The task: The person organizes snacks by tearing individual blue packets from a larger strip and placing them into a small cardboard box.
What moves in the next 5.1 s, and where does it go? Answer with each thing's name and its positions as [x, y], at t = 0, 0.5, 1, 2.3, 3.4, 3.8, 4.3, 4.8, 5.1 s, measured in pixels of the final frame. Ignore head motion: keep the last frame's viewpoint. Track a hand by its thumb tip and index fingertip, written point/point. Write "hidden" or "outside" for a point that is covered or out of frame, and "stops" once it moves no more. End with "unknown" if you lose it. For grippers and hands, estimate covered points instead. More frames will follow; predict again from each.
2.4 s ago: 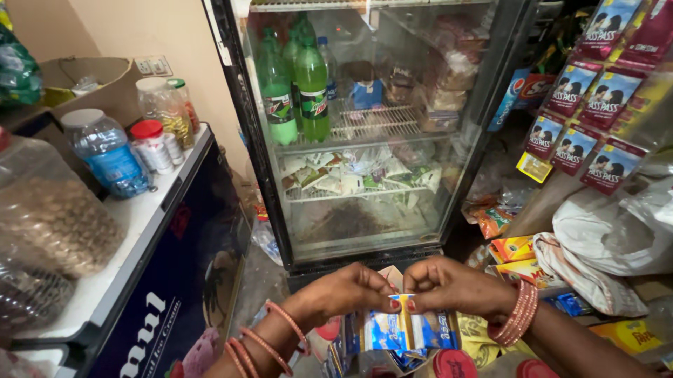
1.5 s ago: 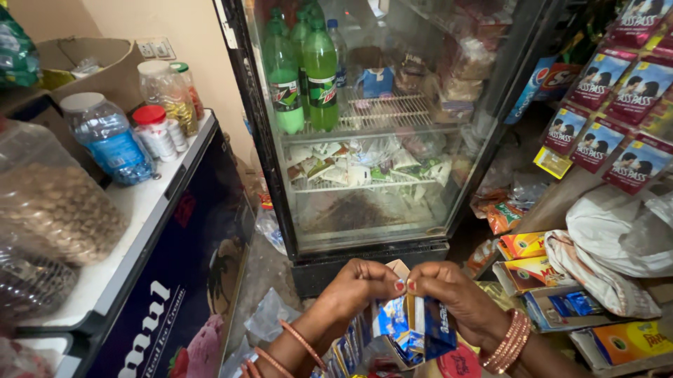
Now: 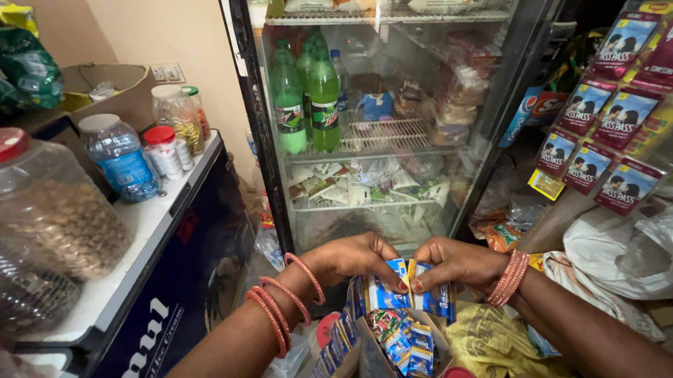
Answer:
long strip of blue packets: [363, 302] [360, 305] [358, 313] [310, 342] [327, 337] outside [301, 364] [318, 346] [335, 325]
small open cardboard box of packets: [402, 341] [402, 341] [402, 341] [402, 341] [374, 355] [373, 361] [402, 355] [409, 332] [405, 327]
left hand: [400, 289]/[399, 287] [396, 283]/[397, 281] [398, 306]/[396, 298] [324, 313]/[327, 317] [328, 302]/[332, 299] [295, 375]/[301, 372] [293, 352]/[300, 352] [314, 338]/[320, 342] [328, 323]/[336, 327]
right hand: [414, 288]/[414, 291] [411, 282]/[409, 287] [411, 307]/[409, 302] [442, 305]/[454, 308] [394, 354]/[393, 332] [401, 370]/[409, 336] [439, 342]/[436, 335] [447, 329]/[447, 321] [435, 318]/[437, 306]

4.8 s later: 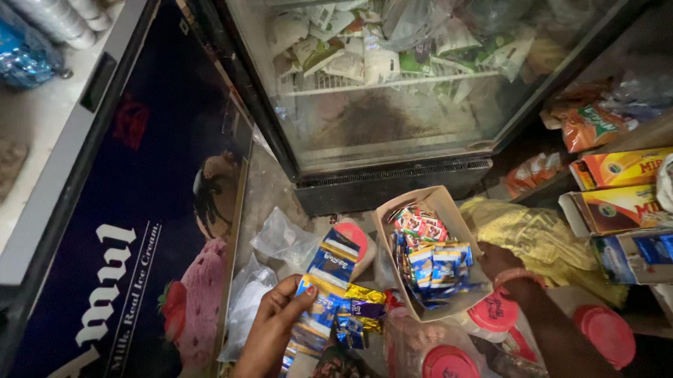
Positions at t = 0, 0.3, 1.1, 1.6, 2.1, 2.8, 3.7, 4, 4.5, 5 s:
long strip of blue packets: [319, 300] [342, 277] [364, 284] [476, 310] outside outside outside outside outside outside
small open cardboard box of packets: [431, 254] [427, 250] [430, 243] [456, 306] stops
left hand: [312, 291]/[321, 293] [332, 275]/[343, 277] [354, 283]/[366, 283] [458, 307]/[473, 300] [511, 369]/[506, 342] outside outside outside outside outside
right hand: [478, 255]/[478, 246] [466, 244]/[470, 230] [475, 236]/[480, 221] [483, 325]/[498, 295] outside outside outside outside outside outside

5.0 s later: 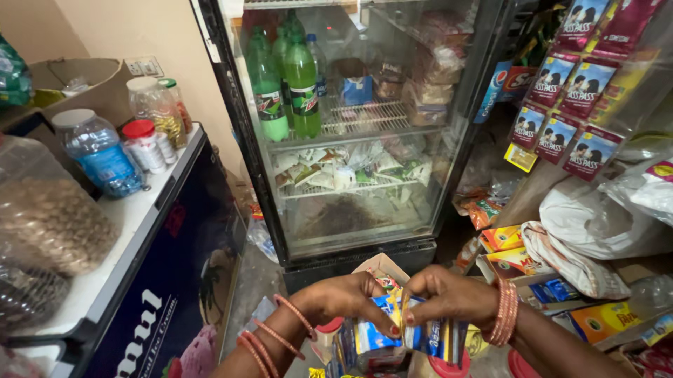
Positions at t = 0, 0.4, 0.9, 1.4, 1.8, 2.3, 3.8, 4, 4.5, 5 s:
long strip of blue packets: [368, 334] [366, 326] [339, 314] [296, 340] [324, 320] [371, 297] [375, 320] [373, 313] [368, 291] [382, 249]
short section of blue packets: [435, 336] [436, 332] [445, 323] [436, 293] hidden hidden hidden hidden hidden hidden
short section of blue packets: hidden hidden hidden hidden hidden hidden hidden hidden [432, 287] [451, 246]
left hand: [391, 332]/[391, 328] [395, 328]/[387, 322] [359, 300]/[358, 297] [308, 332]/[310, 335] [335, 310]/[335, 312] [370, 303]/[376, 297] [398, 279]/[400, 280] [399, 286]/[401, 285] [401, 261]/[398, 268] [420, 224]/[419, 228]
right hand: [408, 316]/[406, 318] [411, 339]/[406, 333] [414, 307]/[416, 302] [431, 267]/[425, 270] [385, 310]/[373, 295] [409, 266]/[400, 267] [420, 267]/[413, 265] [412, 275]/[400, 267] [411, 265]/[406, 267] [431, 223]/[426, 231]

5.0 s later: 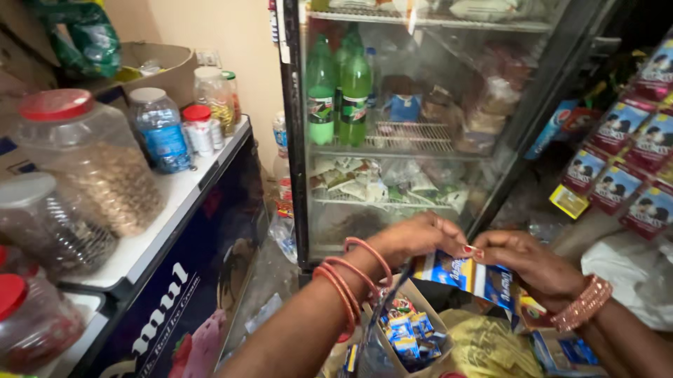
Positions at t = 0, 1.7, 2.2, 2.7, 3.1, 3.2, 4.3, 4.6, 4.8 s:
long strip of blue packets: [421, 273] [426, 254] [396, 295] [398, 309] [401, 283] [401, 269] [385, 275] [354, 294] [360, 314]
short section of blue packets: [496, 286] hidden [462, 305] [459, 312] [456, 287] [459, 273] [443, 274] [471, 307] [466, 322]
left hand: [465, 256]/[463, 260] [422, 267]/[425, 270] [427, 295]/[428, 295] [427, 317]/[427, 316] [425, 291]/[423, 282] [427, 272]/[428, 267] [410, 270]/[410, 267] [376, 282]/[376, 281] [386, 290]/[384, 291]

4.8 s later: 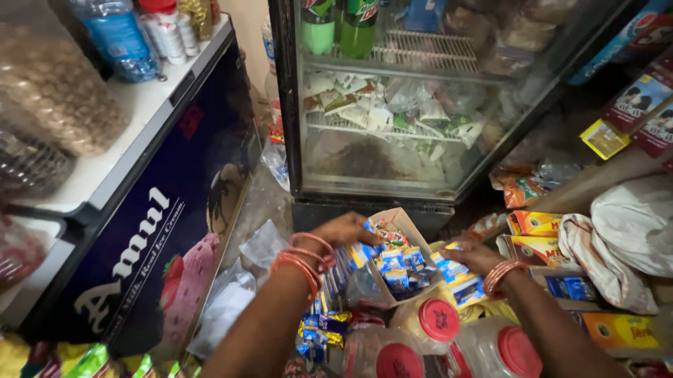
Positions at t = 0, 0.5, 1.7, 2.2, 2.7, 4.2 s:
long strip of blue packets: [347, 265] [405, 273] [386, 309] [381, 311] [390, 296] [358, 333]
short section of blue packets: hidden hidden [441, 321] [445, 324] [459, 306] [439, 364]
left hand: [378, 242]/[375, 242] [412, 246]/[410, 247] [425, 298]/[417, 296] [420, 299]/[416, 299] [431, 289]/[428, 291] [400, 342]/[394, 334]
right hand: [441, 252]/[440, 257] [425, 245]/[425, 244] [437, 297]/[428, 285] [437, 302]/[431, 307] [446, 278]/[439, 283] [419, 360]/[412, 353]

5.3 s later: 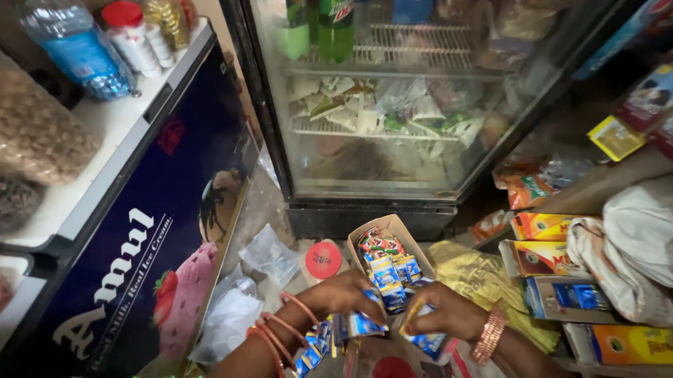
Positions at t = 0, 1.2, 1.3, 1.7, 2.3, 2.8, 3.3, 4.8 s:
long strip of blue packets: [342, 328] [352, 247] [356, 238] [346, 258] [355, 304] [362, 305] [310, 260] [357, 346]
left hand: [370, 320]/[373, 314] [372, 228]/[378, 221] [365, 235]/[371, 230] [373, 235]/[380, 230] [374, 243]/[378, 243] [384, 239]/[384, 240] [322, 194]/[328, 189] [378, 320]/[382, 321]
right hand: [411, 330]/[411, 328] [400, 204]/[390, 204] [414, 195]/[407, 198] [421, 224]/[444, 203] [389, 261]/[393, 253] [392, 251]/[396, 251] [477, 277]/[470, 263] [397, 319]/[394, 321]

